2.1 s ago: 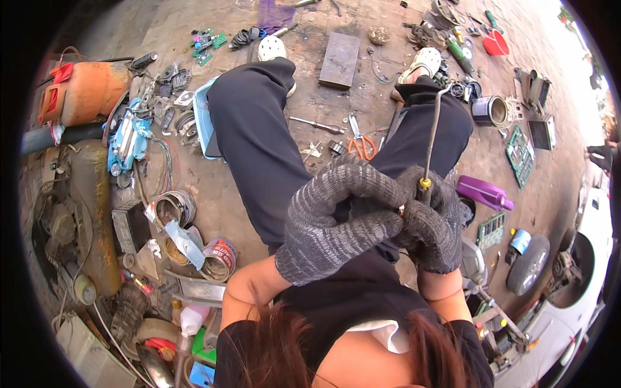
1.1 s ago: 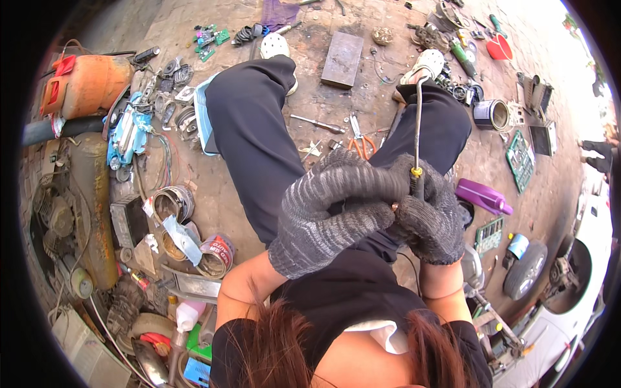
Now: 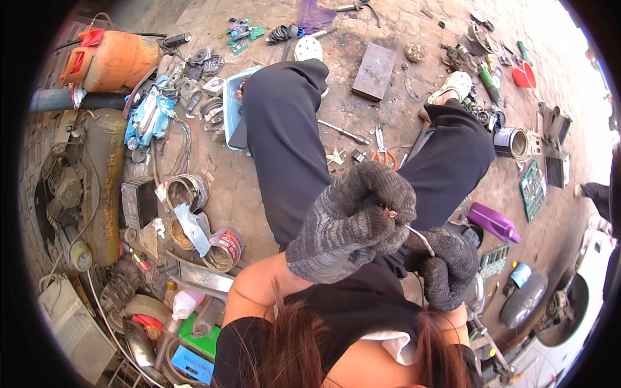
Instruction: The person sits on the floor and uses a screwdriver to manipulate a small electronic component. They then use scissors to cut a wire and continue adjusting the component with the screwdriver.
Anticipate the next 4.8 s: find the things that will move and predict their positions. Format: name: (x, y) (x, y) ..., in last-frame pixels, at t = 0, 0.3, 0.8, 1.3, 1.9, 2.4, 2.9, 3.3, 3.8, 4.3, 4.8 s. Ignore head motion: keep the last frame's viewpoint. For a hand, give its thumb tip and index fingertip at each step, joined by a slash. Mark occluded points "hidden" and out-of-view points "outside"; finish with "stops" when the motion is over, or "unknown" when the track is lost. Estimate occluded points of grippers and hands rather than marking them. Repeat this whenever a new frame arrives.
bent screwdriver with yellow-black handle: (432, 254) (429, 252) (422, 244) (408, 231) (412, 233) (407, 226) (412, 221) (411, 222) (411, 223) (421, 220) (430, 235)
small copper component: (390, 212) (391, 216) (386, 207) (375, 188) (373, 194) (370, 182) (372, 179) (370, 179) (370, 179) (380, 189) (392, 200)
left hand: (376, 227)/(393, 200) (381, 230)/(394, 202) (383, 221)/(395, 194) (377, 197)/(384, 176) (371, 204)/(386, 182) (373, 191)/(381, 173) (364, 188)/(385, 169) (366, 186)/(383, 168) (369, 183)/(385, 168) (381, 195)/(383, 169) (386, 210)/(381, 183)
right hand: (419, 264)/(411, 246) (414, 260)/(413, 246) (414, 248)/(409, 235) (407, 234)/(404, 218) (408, 235)/(405, 222) (407, 226)/(402, 212) (407, 223)/(405, 210) unknown

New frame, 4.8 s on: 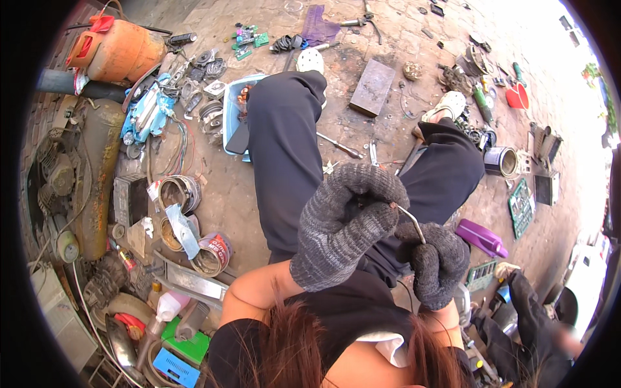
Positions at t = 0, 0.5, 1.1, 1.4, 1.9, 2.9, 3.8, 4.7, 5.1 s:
bent screwdriver with yellow-black handle: (424, 242) (427, 235) (427, 232) (425, 234) (416, 230) (447, 207) (411, 227) (405, 227) (398, 211)
small copper component: (393, 205) (392, 200) (394, 199) (390, 194) (389, 194) (380, 165) (368, 187) (367, 187) (361, 168)
left hand: (387, 214)/(384, 189) (385, 206)/(379, 176) (385, 205)/(382, 184) (387, 202)/(377, 178) (381, 200)/(377, 185) (366, 167)/(391, 153) (355, 196)/(384, 176) (359, 195)/(382, 181) (356, 175)/(374, 166)
right hand: (419, 243)/(406, 233) (427, 240)/(418, 229) (417, 238)/(416, 218) (413, 242)/(414, 221) (416, 230)/(405, 222) (408, 211)/(428, 178) (414, 230)/(403, 230) (401, 234)/(398, 232) (395, 218)/(395, 215)

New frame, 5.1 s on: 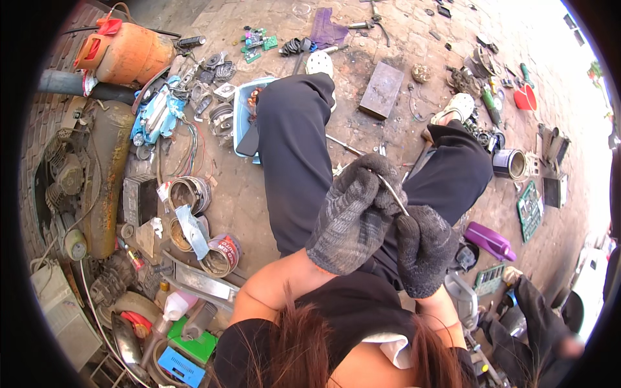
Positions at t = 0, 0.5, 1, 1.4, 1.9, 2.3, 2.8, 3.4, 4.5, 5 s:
bent screwdriver with yellow-black handle: (407, 213) (394, 179) (388, 165) (454, 206) (441, 186) (440, 190) (446, 194) (454, 209) (405, 215) (438, 215)
small copper component: (371, 171) (367, 138) (361, 124) (377, 160) (400, 184) (400, 184) (405, 197) (386, 188) (373, 185) (385, 189)
left hand: (366, 177)/(383, 168) (358, 146)/(365, 127) (351, 135)/(358, 117) (367, 169)/(377, 142) (388, 195)/(404, 166) (391, 191)/(402, 163) (386, 195)/(401, 173) (370, 194)/(389, 178) (367, 186)/(373, 175) (372, 191)/(385, 177)
right hand: (404, 220)/(404, 217) (386, 187)/(390, 182) (387, 174)/(388, 169) (410, 204)/(424, 187) (396, 195)/(411, 176) (397, 198)/(409, 182) (402, 207)/(411, 191) (433, 220)/(424, 215) (397, 243)/(397, 227) (422, 225)/(415, 225)

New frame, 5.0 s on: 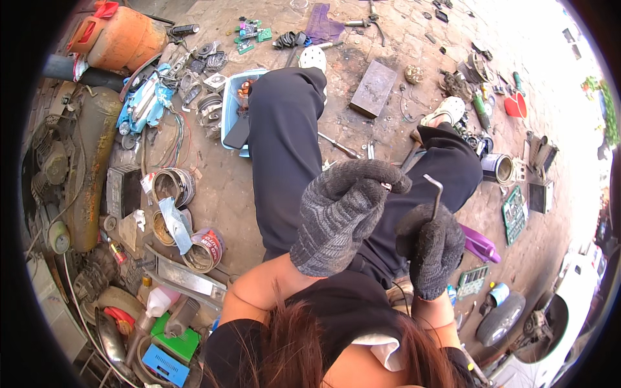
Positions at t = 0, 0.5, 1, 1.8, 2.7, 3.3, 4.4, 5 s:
bent screwdriver with yellow-black handle: (434, 215) (448, 177) (469, 109) (456, 75) (463, 185) (476, 213) (448, 241) (443, 232)
small copper component: (386, 186) (411, 168) hidden hidden hidden hidden hidden hidden
small copper component: hidden hidden hidden (393, 95) (430, 174) (445, 210) (440, 210) (444, 192)
small copper component: hidden hidden hidden (392, 100) (421, 177) hidden hidden hidden
left hand: (375, 188)/(385, 174) (405, 170)/(410, 152) (408, 105)/(418, 103) (372, 79)/(396, 82) (418, 141)/(443, 136) (439, 214)/(446, 193) (437, 215)/(429, 192) (444, 198)/(440, 186)
right hand: (418, 224)/(410, 224) (412, 177)/(419, 167) (452, 98)/(450, 102) (446, 71)/(444, 73) (435, 183)/(438, 170) (443, 216)/(447, 202) (452, 235)/(429, 243) (436, 237)/(428, 236)

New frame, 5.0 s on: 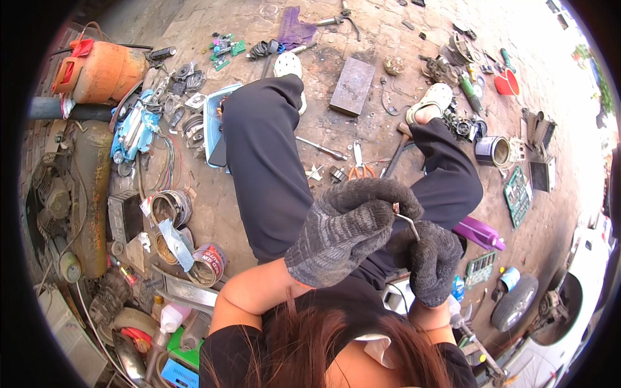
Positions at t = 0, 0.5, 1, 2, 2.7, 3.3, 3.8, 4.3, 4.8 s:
bent screwdriver with yellow-black handle: (418, 239) (417, 240) (412, 235) (403, 223) (428, 220) (439, 189) (426, 137) (423, 68) (427, 57)
small copper component: (396, 207) (386, 206) (385, 205) (376, 191) (385, 197) (406, 194) (415, 145) hidden hidden
left hand: (390, 216)/(396, 197) (370, 211)/(388, 196) (373, 211)/(387, 192) (367, 186)/(378, 182) (376, 203)/(382, 178) (397, 203)/(405, 180) (376, 137)/(383, 127) (353, 118)/(353, 112) (318, 96)/(342, 93)
right hand: (408, 245)/(402, 243) (414, 242)/(401, 243) (407, 242)/(399, 237) (393, 231)/(389, 229) (404, 233)/(401, 222) (406, 199)/(406, 187) (424, 144)/(409, 145) (412, 66)/(411, 69) (414, 56)/(414, 59)

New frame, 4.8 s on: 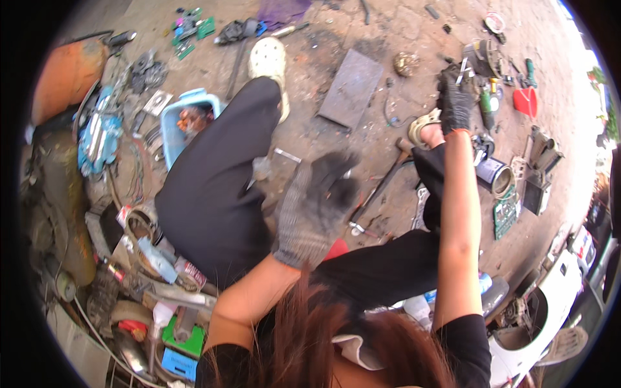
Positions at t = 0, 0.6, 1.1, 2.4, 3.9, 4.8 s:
bent screwdriver with yellow-black handle: (459, 81) (396, 298) (414, 350) (381, 333) (361, 344) (388, 339)
small copper component: (347, 175) (351, 298) (383, 348) (345, 368) (340, 362) (350, 355)
left hand: (301, 164)/(335, 154) (298, 295)/(379, 243) (358, 377)/(368, 354) (332, 371)/(342, 359) (330, 366)/(344, 352) (343, 362)/(346, 346)
right hand: (442, 75)/(440, 76) (359, 295)/(367, 280) (374, 353)/(380, 341) (364, 345)/(362, 334) (350, 347)/(345, 335) (378, 343)/(356, 334)

